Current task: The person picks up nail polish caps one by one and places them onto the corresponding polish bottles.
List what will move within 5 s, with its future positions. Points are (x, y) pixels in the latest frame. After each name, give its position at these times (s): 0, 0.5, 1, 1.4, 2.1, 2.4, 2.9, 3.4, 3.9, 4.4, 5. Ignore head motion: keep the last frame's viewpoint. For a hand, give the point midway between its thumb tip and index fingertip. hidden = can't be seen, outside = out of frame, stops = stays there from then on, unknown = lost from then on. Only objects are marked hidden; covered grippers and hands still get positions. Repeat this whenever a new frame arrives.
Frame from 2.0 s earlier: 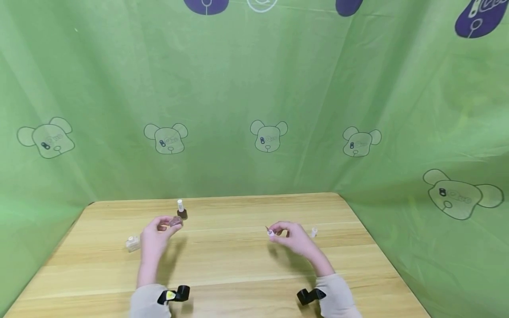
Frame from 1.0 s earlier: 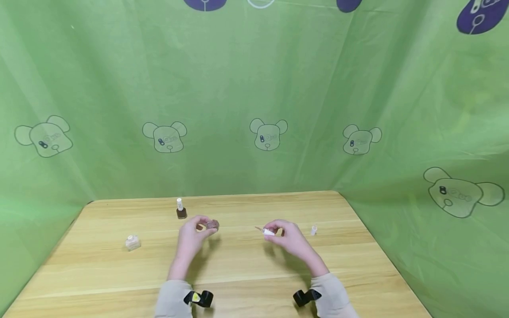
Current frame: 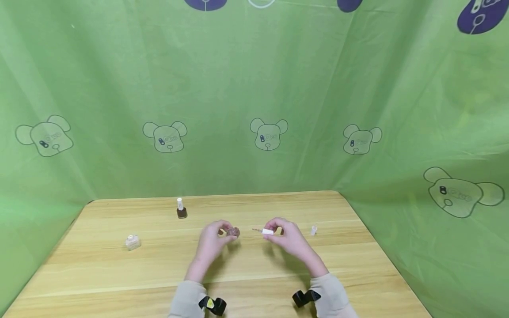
mauve nail polish bottle: (234, 232) (243, 237) (246, 239) (247, 240) (250, 240) (250, 241) (250, 242) (250, 241) (252, 240) stops
white cap with mauve brush: (268, 231) (266, 231) (265, 233) (264, 233) (262, 235) (261, 236) (260, 238) (259, 236) (257, 233) stops
left hand: (248, 232) (257, 237) (261, 239) (262, 240) (264, 241) (265, 242) (266, 243) (266, 241) stops
right hand: (276, 232) (275, 232) (274, 233) (272, 233) (271, 235) (270, 237) (269, 239) (268, 236) (269, 229) (270, 231) (269, 226)

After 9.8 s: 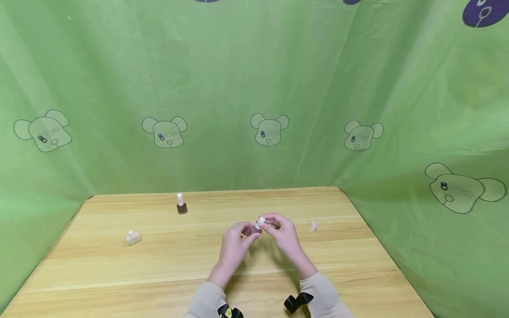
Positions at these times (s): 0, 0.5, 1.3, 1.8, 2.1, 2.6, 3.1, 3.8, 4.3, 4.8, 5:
mauve nail polish bottle: (255, 231) (255, 230) (238, 219) (236, 212) (234, 208) stops
white cap with mauve brush: (260, 223) (260, 222) (241, 212) (238, 205) (236, 202) (234, 199) stops
left hand: (269, 229) (269, 228) (252, 217) (250, 210) (248, 207) (246, 203) (245, 203) (245, 204) (245, 202) (242, 202) (238, 203)
right hand: (273, 220) (273, 218) (299, 204) (320, 198) (327, 198) (333, 203) (332, 211) (326, 220) (325, 223) stops

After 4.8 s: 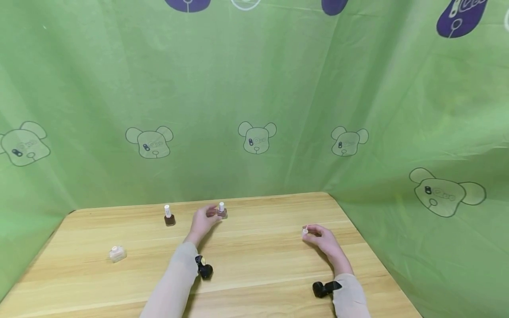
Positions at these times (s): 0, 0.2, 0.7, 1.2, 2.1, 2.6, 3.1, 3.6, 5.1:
pale cream nail polish bottle: (118, 254) (118, 254) (118, 254) (118, 254) (118, 254) (118, 254) (118, 254) (118, 254) (136, 247)
white cap with pale brush: (305, 231) (305, 231) (305, 232) (305, 232) (300, 228) (293, 225) (283, 227) (275, 230) (259, 239)
left hand: (231, 211) (227, 212) (219, 217) (210, 222) (178, 221) (154, 222) (132, 231) (128, 242) (150, 243)
right hand: (315, 230) (315, 230) (315, 230) (314, 229) (312, 225) (304, 223) (294, 224) (286, 228) (269, 237)

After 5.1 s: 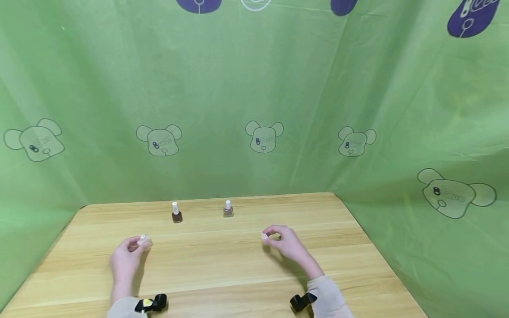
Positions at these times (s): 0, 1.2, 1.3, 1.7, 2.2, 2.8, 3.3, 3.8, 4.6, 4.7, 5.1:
pale cream nail polish bottle: (145, 242) (197, 233) (201, 233) (214, 234) (226, 236) (237, 241) (240, 243) (241, 243) (245, 245) stops
white cap with pale brush: (265, 237) (264, 238) (264, 237) (264, 237) (264, 236) (262, 235) (260, 237) (259, 238) (256, 241) stops
left hand: (159, 239) (212, 230) (216, 230) (229, 231) (242, 235) (253, 240) (256, 242) (257, 243) (260, 245) stops
right hand: (275, 236) (272, 237) (273, 237) (272, 236) (273, 235) (270, 236) (268, 237) (267, 238) (264, 242) stops

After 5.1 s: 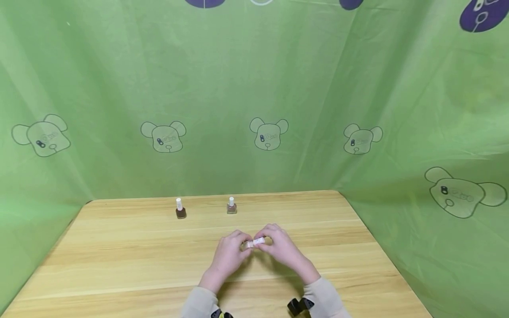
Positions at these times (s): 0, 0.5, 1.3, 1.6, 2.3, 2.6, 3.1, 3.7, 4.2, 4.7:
right hand: (267, 241) (268, 232) (268, 234) (271, 236) (269, 230) (269, 233) (270, 234) (270, 228) (268, 232) (269, 234)

